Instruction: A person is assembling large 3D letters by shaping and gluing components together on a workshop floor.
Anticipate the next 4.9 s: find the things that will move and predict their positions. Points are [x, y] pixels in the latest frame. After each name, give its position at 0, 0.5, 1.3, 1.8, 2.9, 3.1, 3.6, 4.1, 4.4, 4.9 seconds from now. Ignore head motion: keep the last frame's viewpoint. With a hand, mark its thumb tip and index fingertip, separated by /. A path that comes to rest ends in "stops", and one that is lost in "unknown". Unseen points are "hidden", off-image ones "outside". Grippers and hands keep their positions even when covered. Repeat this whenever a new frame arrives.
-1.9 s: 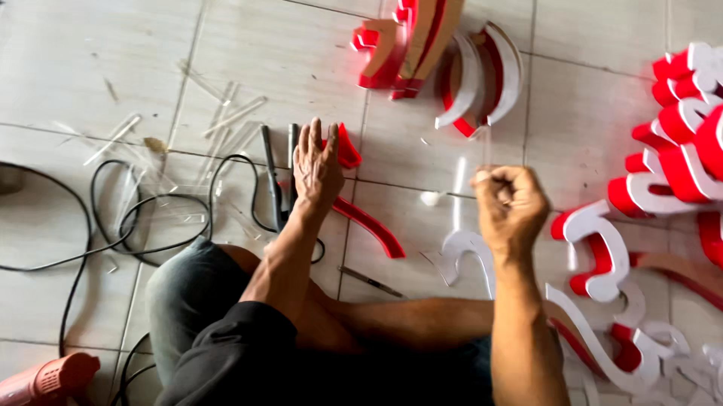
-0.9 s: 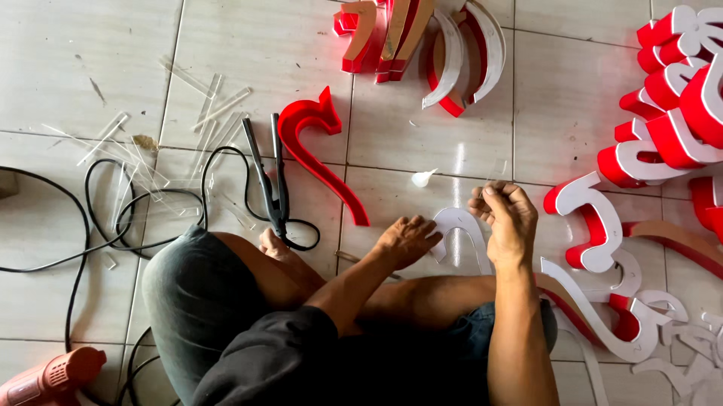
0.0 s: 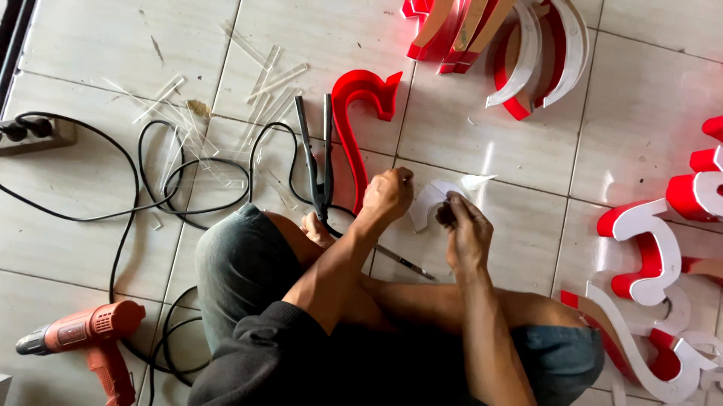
left hand: [408, 184]/[412, 178] [395, 198]/[394, 184] [398, 205]/[398, 200] [403, 199]/[401, 196] [404, 195]/[400, 195] [405, 195]/[401, 195] [401, 198]/[402, 196] [400, 201]/[403, 198] [399, 201]/[402, 198] [405, 196]/[402, 197]
right hand: [452, 199]/[451, 194] [418, 216]/[420, 213] [413, 219]/[414, 209] [420, 213]/[411, 206] [413, 221]/[417, 205] [415, 222]/[418, 209] [417, 219]/[414, 210] [414, 218]/[411, 207] [417, 215]/[410, 207] [419, 216]/[412, 213]

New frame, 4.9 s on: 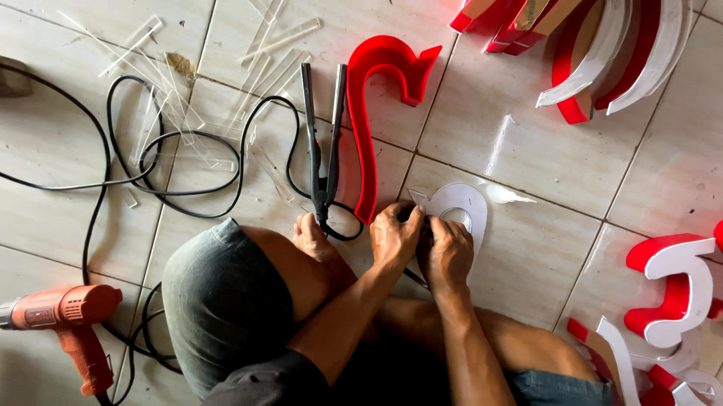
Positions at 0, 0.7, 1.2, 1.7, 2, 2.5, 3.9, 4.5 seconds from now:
right hand: [431, 229]/[424, 224] [435, 227]/[425, 217] [434, 226]/[425, 215] [435, 226]/[427, 216] [433, 229]/[426, 218] [425, 233]/[432, 225] [439, 231]/[433, 236] [453, 223]/[460, 222]

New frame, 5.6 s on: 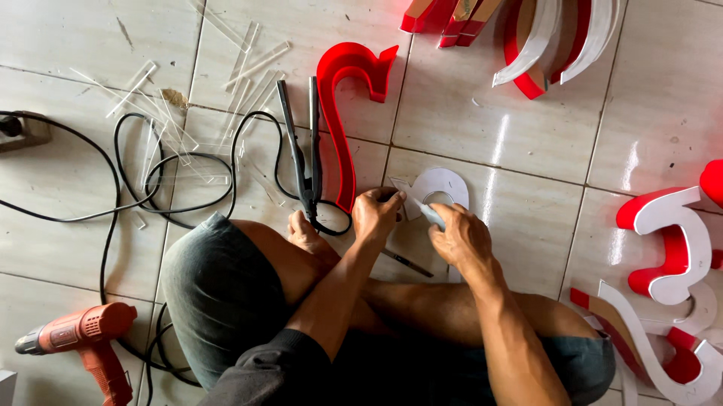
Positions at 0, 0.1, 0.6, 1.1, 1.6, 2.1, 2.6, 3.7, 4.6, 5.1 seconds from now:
small white glue bottle: [430, 214] [430, 213] [429, 209] [433, 211] [439, 213] [496, 178] [487, 181] stops
right hand: [435, 227]/[430, 208] [433, 226]/[428, 207] [432, 221]/[426, 203] [439, 223]/[433, 205] [446, 224]/[437, 208] [480, 182]/[496, 174] [443, 218]/[448, 213] [409, 208]/[415, 212] [421, 223]/[418, 222] [417, 222]/[424, 222]

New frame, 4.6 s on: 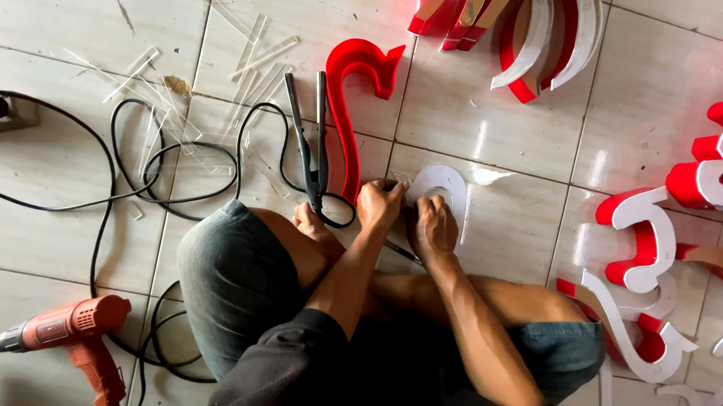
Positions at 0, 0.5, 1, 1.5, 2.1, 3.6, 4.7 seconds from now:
orange heat gun: [71, 326] [71, 326] [71, 326] [71, 326] [71, 326] [29, 329] [444, 229]
small white glue bottle: [486, 176] [486, 176] [486, 176] [486, 176] [486, 176] [489, 181] [564, 221]
flat white hook-shaped letter face: [448, 177] [448, 177] [449, 176] [450, 170] [454, 165] stops
left hand: [405, 184]/[398, 186] [406, 184]/[399, 186] [406, 184]/[398, 186] [407, 181]/[400, 184] [411, 175]/[403, 179] [89, 363]/[54, 355] [403, 281]/[402, 235]
right hand: [422, 215]/[419, 214] [417, 214]/[423, 215] [415, 215]/[421, 215] [413, 211]/[422, 204] [414, 207]/[423, 196] [468, 184]/[508, 162] [543, 244]/[543, 235]

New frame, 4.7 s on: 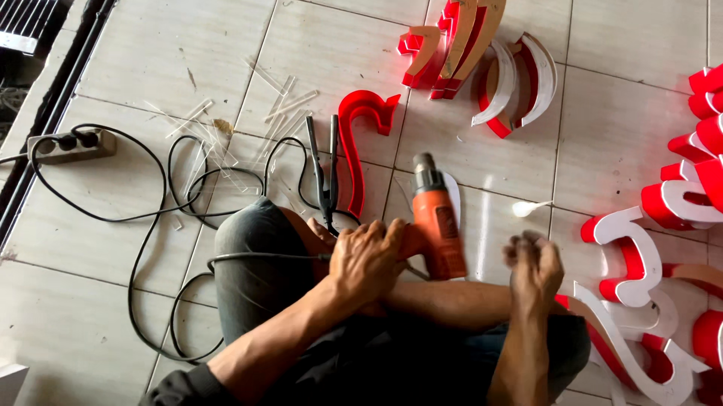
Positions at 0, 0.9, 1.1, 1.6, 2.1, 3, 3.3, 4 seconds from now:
orange heat gun: [435, 226] [506, 180] [491, 191] [506, 184] [479, 178] stops
left hand: [401, 267]/[399, 226] [435, 308]/[445, 265] [444, 217]/[448, 166] [503, 203]/[512, 141] [303, 278]/[289, 236] [307, 262]/[294, 235] stops
right hand: [521, 240]/[522, 234] [510, 196]/[491, 198] [487, 214]/[470, 215] [472, 211]/[496, 213] [478, 204]/[493, 203] stops

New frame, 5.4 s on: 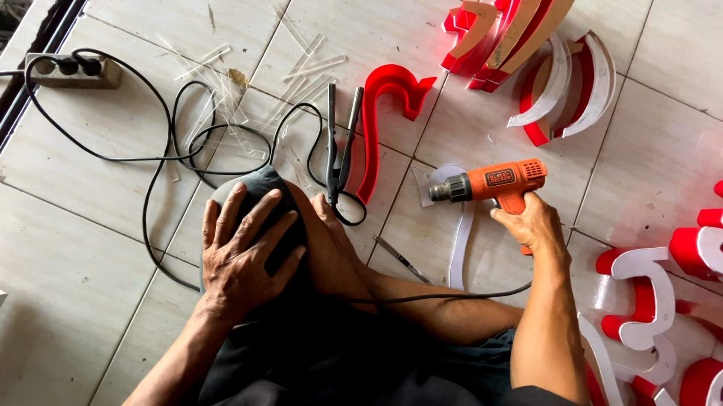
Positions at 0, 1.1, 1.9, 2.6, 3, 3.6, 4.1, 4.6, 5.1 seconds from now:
orange heat gun: [500, 182] [499, 183] [405, 103] [42, 246] [76, 266] [89, 257] stops
flat white hook-shaped letter face: [453, 170] [453, 170] [453, 170] [453, 170] [453, 170] [473, 159] [475, 150] [470, 144] [468, 145]
left hand: [301, 242]/[293, 213] [301, 244]/[292, 213] [353, 299]/[381, 222] [75, 287]/[88, 281] [135, 296]/[132, 302] [414, 236]/[415, 235] [421, 186]/[429, 182] stops
right hand: [494, 212]/[510, 210] [490, 208]/[511, 210] [404, 187]/[393, 153] [466, 222]/[467, 215] [433, 208]/[441, 199] [430, 203]/[436, 200] stops

